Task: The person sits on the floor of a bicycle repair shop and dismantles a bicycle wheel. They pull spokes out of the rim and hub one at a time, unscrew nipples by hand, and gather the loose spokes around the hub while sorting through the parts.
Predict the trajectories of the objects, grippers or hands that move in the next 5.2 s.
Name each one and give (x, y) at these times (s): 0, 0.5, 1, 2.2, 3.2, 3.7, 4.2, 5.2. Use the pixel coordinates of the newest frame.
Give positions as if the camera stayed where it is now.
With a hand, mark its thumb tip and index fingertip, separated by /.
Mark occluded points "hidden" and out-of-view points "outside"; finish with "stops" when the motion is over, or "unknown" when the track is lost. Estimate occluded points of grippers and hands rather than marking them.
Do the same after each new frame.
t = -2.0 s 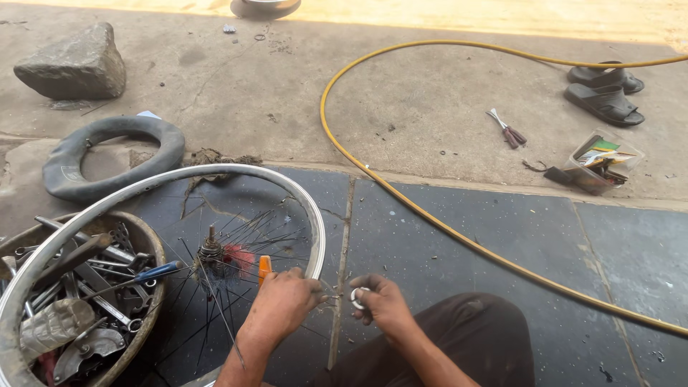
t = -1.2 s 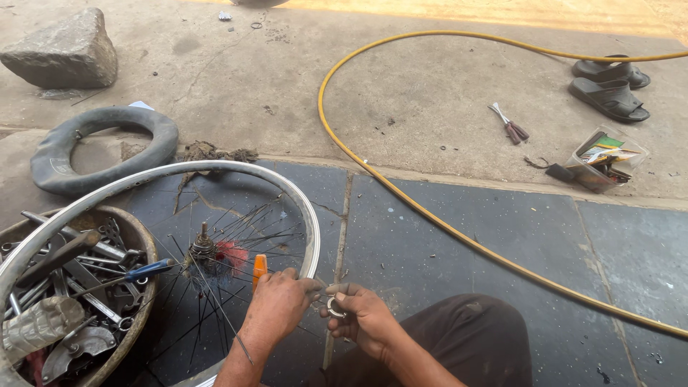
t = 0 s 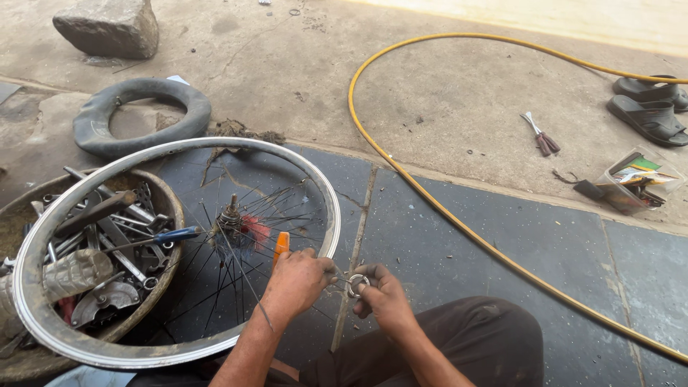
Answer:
silver bicycle rim: (176, 253) (178, 249) (176, 240) (176, 241) (175, 243) (181, 233) (137, 220) outside
wheel hub with spokes and pink brush: (238, 226) (239, 223) (239, 219) (240, 217) (242, 217) (240, 211) (202, 203) (48, 157)
round metal spoke wrench: (358, 286) (359, 294) (353, 285) (350, 283) (397, 260) hidden hidden hidden
orange spoke reflector: (282, 247) (285, 243) (288, 243) (290, 240) (293, 238) (283, 222) (224, 198) outside
left hand: (334, 280)/(330, 272) (333, 277)/(329, 270) (332, 277)/(328, 272) (332, 276)/(331, 270) (329, 279)/(330, 272) (303, 273)/(318, 254) (225, 230)/(232, 191) outside
right hand: (360, 286)/(357, 275) (363, 283)/(356, 278) (360, 283)/(356, 273) (356, 279)/(351, 286) (385, 261)/(390, 260) (372, 289)/(380, 285) (359, 292)/(365, 285) (355, 290)/(362, 282)

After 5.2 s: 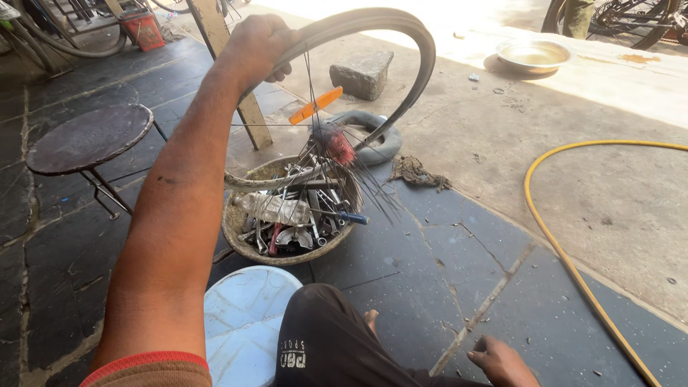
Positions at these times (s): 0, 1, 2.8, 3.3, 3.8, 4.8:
silver bicycle rim: (317, 99) (272, 84) hidden hidden outside outside
wheel hub with spokes and pink brush: (331, 143) (256, 132) (383, 302) stops
orange spoke reflector: (316, 104) (242, 97) (428, 313) stops
left hand: (296, 32)/(294, 45) (194, 12)/(207, 40) unknown
right hand: (469, 351)/(477, 350) (451, 352)/(465, 352) (459, 361)/(470, 351) (525, 321)/(515, 319) outside outside

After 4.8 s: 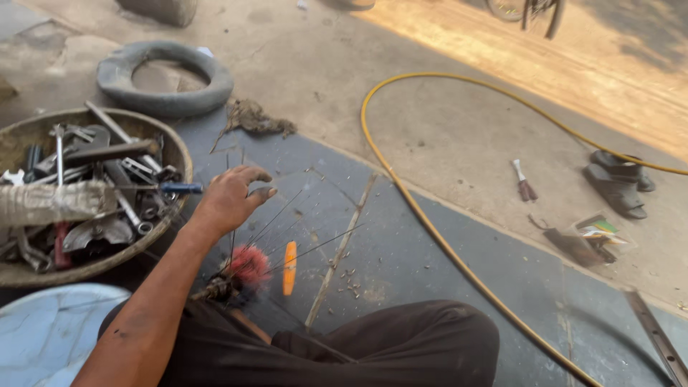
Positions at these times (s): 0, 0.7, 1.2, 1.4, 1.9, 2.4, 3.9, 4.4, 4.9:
silver bicycle rim: (656, 344) (569, 369) stops
wheel hub with spokes and pink brush: (237, 275) (237, 275) (236, 279) (236, 278) (237, 279) (240, 280) (226, 272) (224, 261) (229, 258)
orange spoke reflector: (289, 268) (289, 268) (289, 269) (289, 269) (288, 268) (283, 258) (352, 230) (348, 226) (339, 217)
left hand: (279, 193)/(271, 179) (244, 181)/(222, 163) (260, 231)/(242, 207) (264, 241)/(251, 217) (274, 250)/(267, 237) (271, 246)/(267, 244) (235, 196)/(232, 197) (305, 254)/(297, 216) (303, 262)/(298, 247)
right hand: (685, 339)/(671, 341) (551, 271)/(546, 275) (360, 264)/(371, 263) (360, 262)/(368, 260) (331, 273)/(335, 263) (277, 286)/(282, 254) (361, 217)/(347, 216) (354, 230)/(348, 216) (339, 237)/(333, 209)

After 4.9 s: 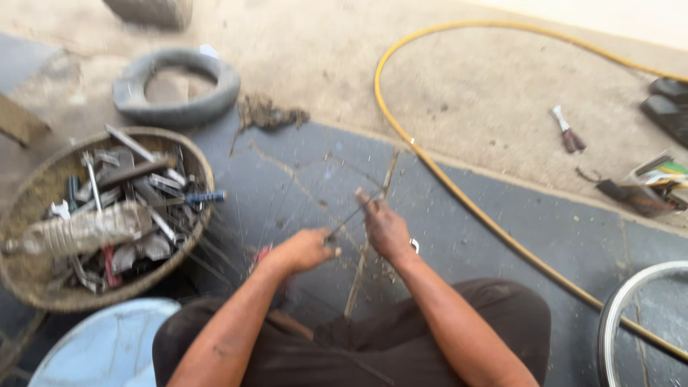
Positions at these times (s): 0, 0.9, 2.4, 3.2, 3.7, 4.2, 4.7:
wheel hub with spokes and pink brush: (264, 260) (280, 275) (265, 282) stops
orange spoke reflector: (368, 201) (386, 187) (405, 202) (399, 203) (396, 197) (399, 200) (400, 201)
left hand: (337, 253)/(331, 238) (350, 246)/(343, 242) (341, 244)/(337, 239) stops
right hand: (371, 222)/(361, 194) (382, 207)/(373, 194) (477, 172)/(425, 178) (448, 176)/(411, 186) (449, 174)/(409, 181) stops

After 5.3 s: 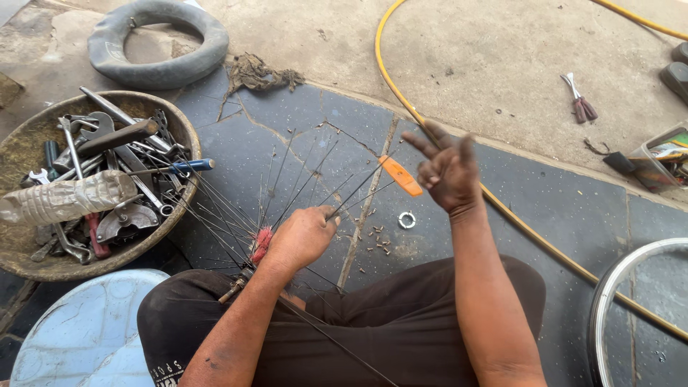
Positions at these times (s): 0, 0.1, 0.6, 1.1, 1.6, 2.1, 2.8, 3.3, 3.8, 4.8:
orange spoke reflector: (400, 175) (400, 176) (397, 175) (397, 176) (397, 178) (401, 178) (402, 182) (402, 179) (410, 185) (403, 171)
right hand: (468, 135)/(419, 130) (465, 133)/(420, 131) (456, 145)/(412, 151) (480, 134)/(423, 139) (488, 131)/(433, 127) (476, 135)/(432, 150) (446, 138)/(415, 151) (448, 143)/(425, 150) (419, 184)/(404, 182) (412, 166)/(406, 141)

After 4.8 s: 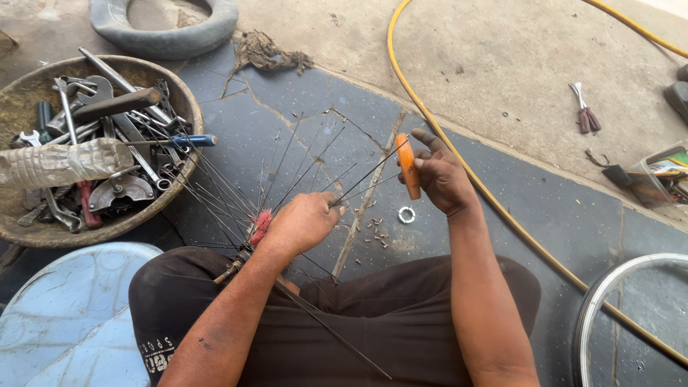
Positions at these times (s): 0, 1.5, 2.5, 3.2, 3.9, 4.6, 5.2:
wheel hub with spokes and pink brush: (256, 236) (257, 244) (277, 220) (316, 207) (315, 202) (316, 203) (324, 188)
orange spoke reflector: (407, 166) (394, 179) stops
left hand: (341, 211)/(336, 206) (345, 227)/(328, 193) (276, 201)/(261, 199) (295, 217)/(296, 213) (315, 201)/(303, 176) (308, 187)/(302, 180) (332, 180)/(325, 171)
right hand: (417, 161)/(412, 136) (410, 159)/(417, 157) (305, 219)/(308, 224) (340, 203)/(336, 201) (329, 201)/(320, 180) (334, 185)/(329, 184) (334, 184)/(326, 174)

